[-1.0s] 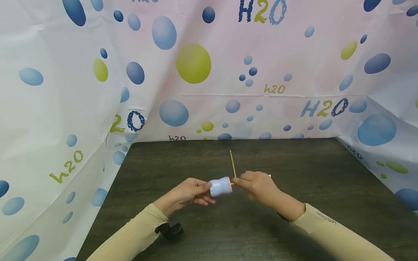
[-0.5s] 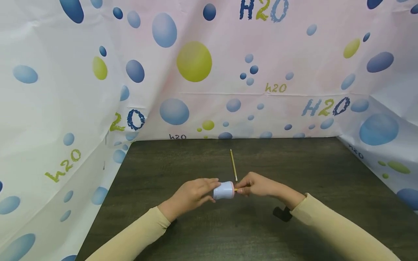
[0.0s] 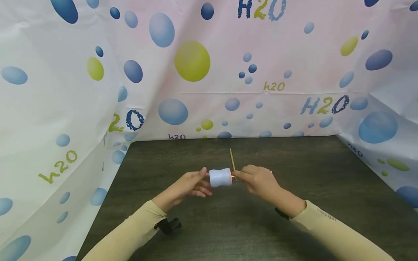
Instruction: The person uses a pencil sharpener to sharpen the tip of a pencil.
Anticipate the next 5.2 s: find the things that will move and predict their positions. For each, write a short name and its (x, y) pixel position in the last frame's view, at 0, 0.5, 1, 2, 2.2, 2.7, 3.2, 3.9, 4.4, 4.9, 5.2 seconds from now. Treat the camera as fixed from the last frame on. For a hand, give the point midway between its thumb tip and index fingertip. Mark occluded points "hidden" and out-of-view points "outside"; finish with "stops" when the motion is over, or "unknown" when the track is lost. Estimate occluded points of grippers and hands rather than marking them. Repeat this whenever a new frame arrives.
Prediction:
light blue pencil sharpener with pink top: (221, 178) (222, 183) (221, 176) (222, 181) (223, 179) (221, 185) (221, 184) (195, 170) (196, 168) (192, 168) (189, 167)
yellow pencil: (251, 174) (251, 182) (251, 175) (252, 182) (252, 177) (251, 186) (250, 185) (257, 178) (258, 177) (259, 175) (259, 174)
left hand: (211, 176) (219, 187) (213, 175) (216, 180) (211, 176) (217, 186) (216, 188) (190, 174) (190, 172) (186, 171) (183, 170)
right hand: (236, 178) (232, 188) (235, 179) (233, 185) (235, 181) (232, 188) (233, 190) (248, 181) (249, 180) (250, 178) (251, 176)

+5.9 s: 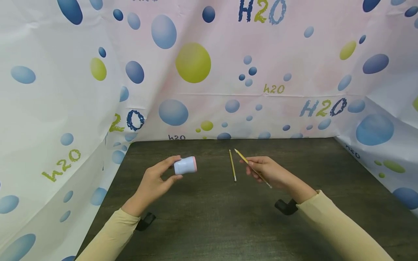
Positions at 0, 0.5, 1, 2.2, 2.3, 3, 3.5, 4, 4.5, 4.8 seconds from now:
light blue pencil sharpener with pink top: (185, 165) (185, 166) (183, 165) (184, 169) (184, 169) (184, 169) (182, 171) (183, 170) (174, 164) (173, 159)
yellow pencil: (253, 168) (244, 166) (235, 163) (219, 163) (218, 164) (216, 165) stops
left hand: (180, 169) (179, 169) (177, 169) (178, 173) (178, 173) (177, 173) (177, 174) (178, 174) (168, 167) (169, 163)
right hand: (244, 163) (239, 161) (231, 159) (217, 161) (216, 161) (215, 164) (213, 165) (211, 170) (210, 174) (209, 180)

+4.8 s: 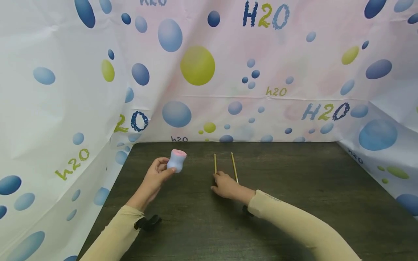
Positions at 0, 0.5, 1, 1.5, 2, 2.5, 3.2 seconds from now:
light blue pencil sharpener with pink top: (176, 160) (179, 154) (185, 155) (186, 157) (184, 159) (185, 161) hidden
left hand: (172, 164) (178, 157) (185, 157) (185, 160) (183, 162) (183, 164) unknown

